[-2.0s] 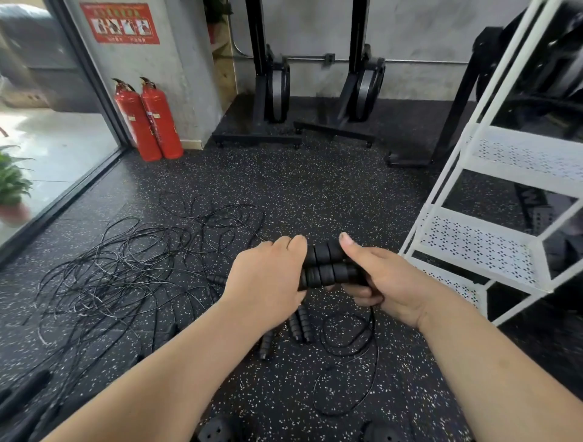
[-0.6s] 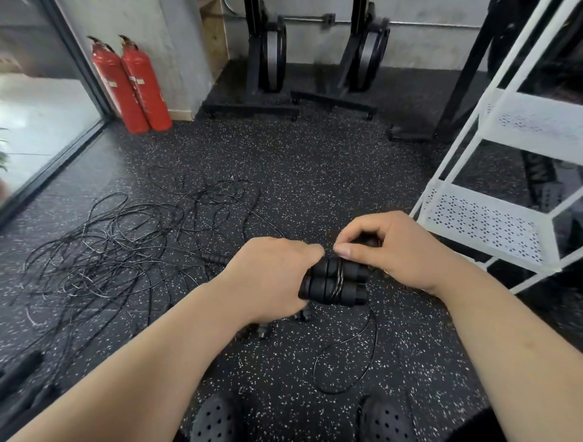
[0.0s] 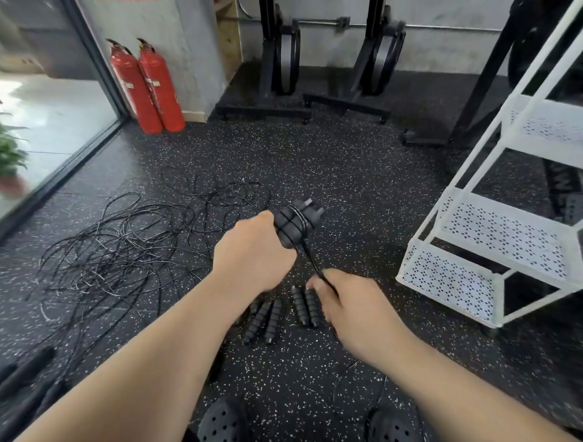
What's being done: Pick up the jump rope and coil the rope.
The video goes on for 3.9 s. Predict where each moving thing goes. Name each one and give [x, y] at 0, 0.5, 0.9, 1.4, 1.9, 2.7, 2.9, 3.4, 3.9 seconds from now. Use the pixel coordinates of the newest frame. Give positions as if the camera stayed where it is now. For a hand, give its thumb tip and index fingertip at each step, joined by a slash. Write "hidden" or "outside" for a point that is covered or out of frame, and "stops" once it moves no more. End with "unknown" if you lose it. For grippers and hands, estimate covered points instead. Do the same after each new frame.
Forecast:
black jump rope: [291, 227] [322, 282] [342, 308] [354, 300] [329, 251] [343, 299] [355, 309] [351, 265] [294, 232]
left hand: [287, 246]/[277, 234] [301, 283]/[302, 268] [321, 305]/[324, 292] [341, 301]/[340, 283] [328, 269]/[315, 255] [325, 297]/[327, 278] [342, 306]/[339, 290] [353, 300]/[344, 274] [301, 255]/[281, 237]
right hand: [317, 277]/[314, 293] [335, 263]/[335, 263] [345, 283]/[351, 283] [362, 265]/[375, 275] [347, 263]/[346, 290] [339, 284]/[348, 274] [348, 285]/[357, 279] [360, 265]/[352, 267] [332, 270]/[331, 273]

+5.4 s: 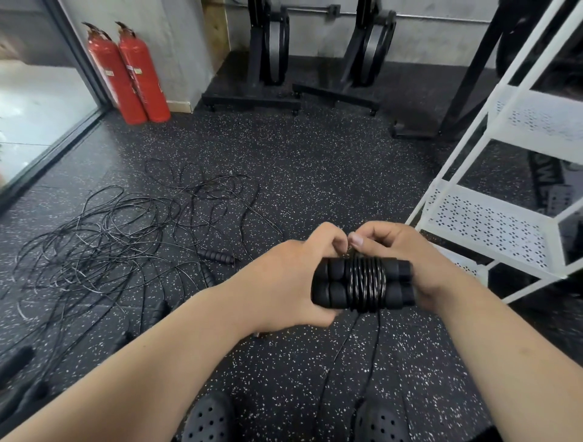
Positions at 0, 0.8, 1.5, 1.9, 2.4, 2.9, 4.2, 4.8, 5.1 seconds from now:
black jump rope: [355, 283] [298, 250] [346, 301] [336, 233] [295, 232] [341, 295] [306, 226] [340, 296] [349, 295]
left hand: [337, 309]/[343, 255] [300, 272]/[287, 236] [327, 323]/[343, 274] [329, 264]/[313, 223] [313, 250]/[283, 223] [334, 309]/[339, 271] [298, 224]/[285, 212] [326, 297]/[342, 266] [328, 289]/[340, 253]
right hand: [347, 238]/[351, 252] [329, 250]/[329, 253] [353, 268]/[349, 262] [342, 249]/[343, 268] [323, 262]/[322, 261] [338, 287]/[345, 271] [313, 268]/[310, 271] [340, 277]/[350, 269] [358, 273]/[364, 265]

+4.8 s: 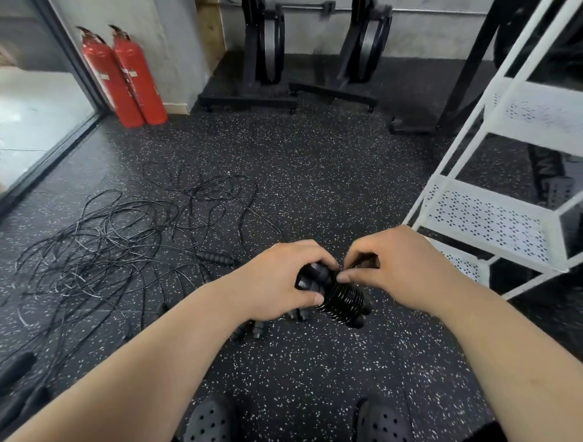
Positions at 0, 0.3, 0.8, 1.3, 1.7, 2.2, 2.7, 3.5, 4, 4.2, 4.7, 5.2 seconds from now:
black jump rope: [336, 297] [344, 296] [350, 279] [325, 263] [326, 271] [320, 237] [314, 225] [305, 217] [309, 223] [306, 219] [301, 221] [297, 221]
left hand: [321, 298]/[337, 267] [323, 291]/[335, 254] [320, 252]/[330, 218] [311, 222]/[319, 218] [308, 218]/[335, 239] [302, 190]/[333, 214] [304, 184]/[322, 198] [297, 188]/[307, 194] [303, 192]/[317, 205] [297, 187]/[311, 200] [292, 187]/[311, 197] [284, 183]/[307, 199]
right hand: [336, 277]/[346, 270] [352, 274]/[359, 265] [348, 240]/[354, 252] [323, 239]/[341, 243] [311, 250]/[324, 249] [353, 204]/[353, 199] [340, 189]/[345, 176] [314, 215]/[314, 210] [315, 218]/[322, 215] [316, 207]/[322, 204] [311, 206]/[311, 205] [308, 209]/[309, 209]

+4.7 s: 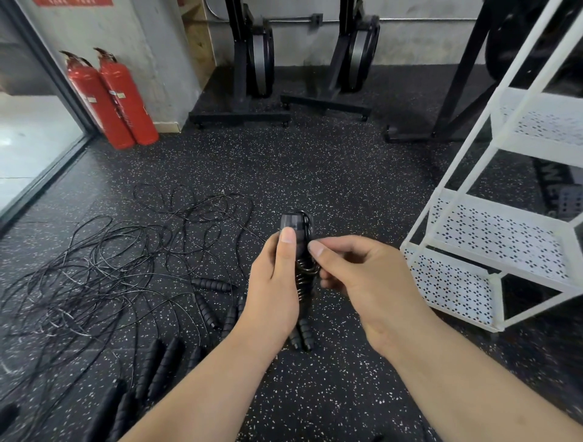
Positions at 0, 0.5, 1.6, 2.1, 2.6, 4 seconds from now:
black jump rope: [302, 266] [298, 266] [302, 267] [305, 266] [301, 264] [320, 255]
left hand: [289, 230]/[311, 234] [280, 226]/[306, 237] [291, 228]/[311, 232] [292, 225]/[317, 238] [289, 224]/[319, 229] [310, 232]/[321, 232]
right hand: [312, 249]/[312, 247] [308, 253]/[310, 252] [304, 260]/[314, 251] [307, 249]/[317, 240] [307, 243]/[318, 238] [333, 236]/[335, 221]

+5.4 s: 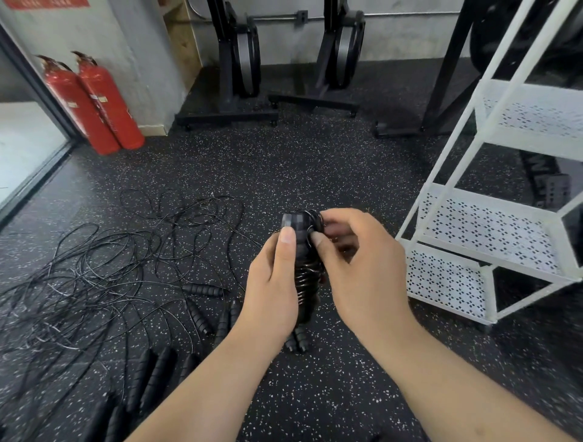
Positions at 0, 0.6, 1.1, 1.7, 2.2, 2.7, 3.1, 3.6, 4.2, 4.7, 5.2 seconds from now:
black jump rope: [306, 268] [302, 260] [305, 260] [303, 258] [303, 257] [304, 266] [299, 264] [299, 278] [293, 269] [303, 273] [311, 287]
left hand: [287, 231]/[313, 236] [287, 235]/[303, 244] [294, 235]/[307, 244] [293, 234]/[302, 234] [290, 238]/[302, 238] [288, 226]/[312, 244] [278, 214]/[318, 242] [284, 221]/[332, 250] [274, 216]/[309, 246] [296, 223]/[319, 251] [308, 239]/[330, 263]
right hand: [317, 235]/[320, 218] [309, 241]/[320, 231] [304, 248]/[334, 238] [307, 241]/[332, 241] [309, 235]/[313, 214] [317, 233]/[324, 210] [331, 219]/[334, 207] [331, 229]/[332, 232] [328, 211]/[332, 243] [327, 221]/[340, 243] [335, 205]/[347, 222]

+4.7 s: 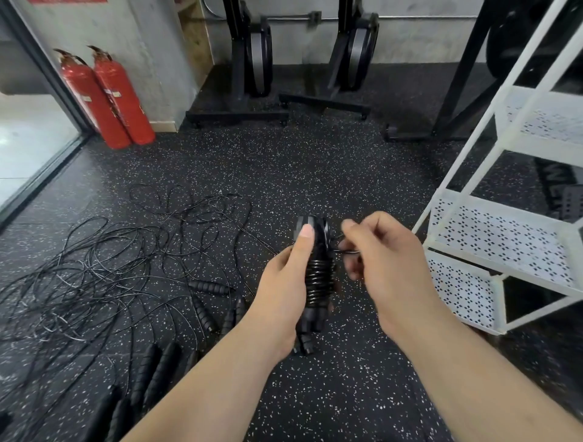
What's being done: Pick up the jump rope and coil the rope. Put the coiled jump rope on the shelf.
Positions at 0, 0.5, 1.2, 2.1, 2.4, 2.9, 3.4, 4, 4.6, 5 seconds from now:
black jump rope: [317, 276] [326, 290] [365, 293] hidden hidden hidden outside outside outside outside
left hand: [312, 225]/[333, 254] [325, 242]/[344, 266] [355, 247]/[380, 247] unknown
right hand: [344, 224]/[356, 247] [353, 208]/[365, 226] [402, 219]/[392, 195] unknown

